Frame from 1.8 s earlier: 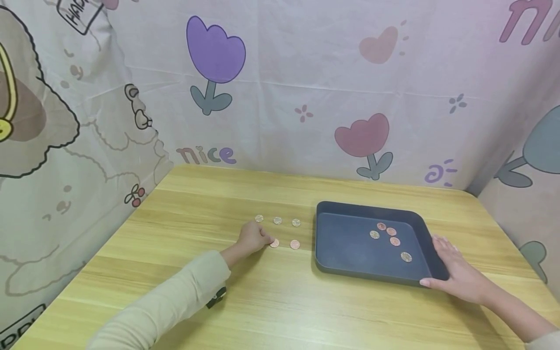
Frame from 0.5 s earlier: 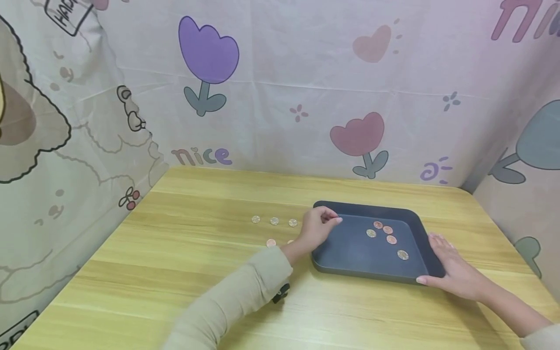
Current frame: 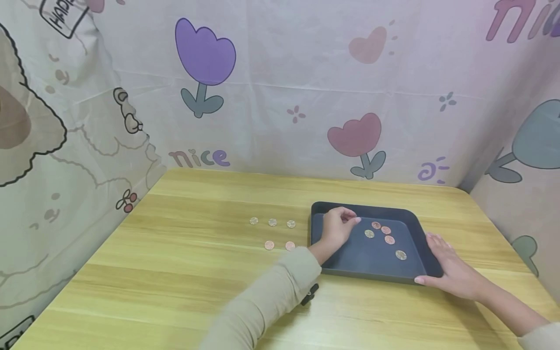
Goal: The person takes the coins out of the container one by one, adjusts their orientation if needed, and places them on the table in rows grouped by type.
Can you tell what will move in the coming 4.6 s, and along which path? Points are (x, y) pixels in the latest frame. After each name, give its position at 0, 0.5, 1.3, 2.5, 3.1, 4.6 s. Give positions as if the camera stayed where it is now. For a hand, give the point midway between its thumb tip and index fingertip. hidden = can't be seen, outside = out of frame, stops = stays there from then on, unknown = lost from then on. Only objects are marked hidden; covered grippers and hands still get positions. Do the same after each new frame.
gold coin: (369, 233) (369, 233) (371, 234) (367, 242) (367, 234) (290, 227)
left hand: (354, 219) (368, 226) (369, 236) (363, 242) (361, 235) (280, 230)

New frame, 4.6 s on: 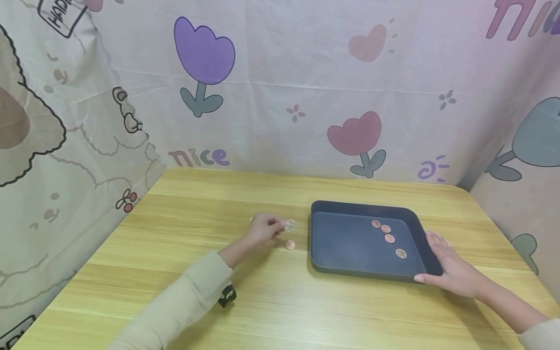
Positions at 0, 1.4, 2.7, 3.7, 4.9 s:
gold coin: (290, 227) (236, 220) stops
left hand: (279, 230) (225, 224) (269, 220) (339, 231) (390, 233)

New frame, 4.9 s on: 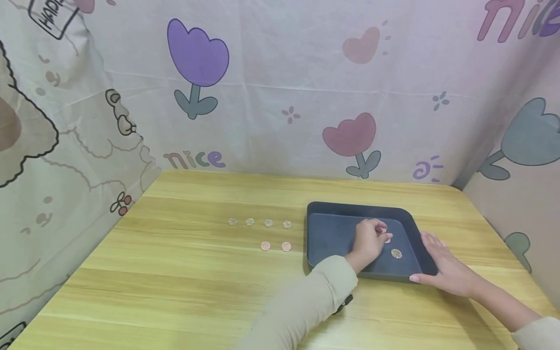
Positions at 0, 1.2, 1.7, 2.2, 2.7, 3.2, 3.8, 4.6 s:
copper coin: (387, 239) hidden hidden (376, 242) (367, 235) (343, 234) (309, 234) (266, 238)

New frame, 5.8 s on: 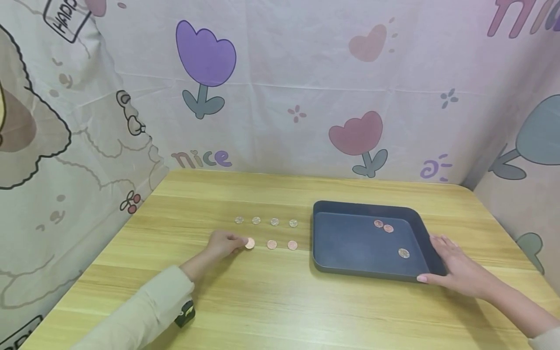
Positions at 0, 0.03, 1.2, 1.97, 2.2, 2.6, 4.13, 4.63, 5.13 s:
left hand: (238, 247) (238, 247) (250, 233) (310, 223) (330, 225) (363, 234) unknown

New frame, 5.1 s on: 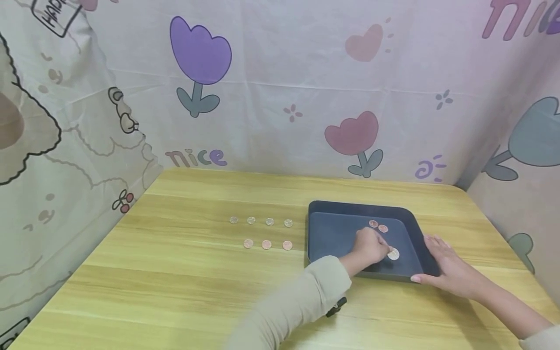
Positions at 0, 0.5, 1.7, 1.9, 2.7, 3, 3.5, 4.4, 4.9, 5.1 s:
gold coin: hidden (374, 246) (288, 233) (274, 229) (226, 221) (216, 219) stops

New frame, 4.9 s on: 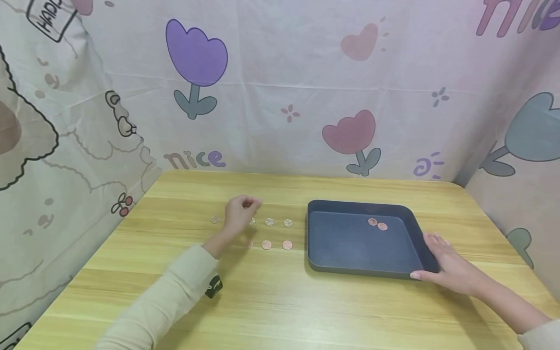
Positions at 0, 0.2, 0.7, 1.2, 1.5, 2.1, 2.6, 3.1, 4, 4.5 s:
copper coin: (373, 222) (373, 222) (373, 222) (373, 222) (373, 222) (373, 222) (373, 222) (371, 227) (367, 235) (371, 239)
left hand: (253, 203) (271, 206) (314, 212) (349, 216) (365, 219) (372, 219) (370, 220) (370, 226) (360, 234) (362, 238)

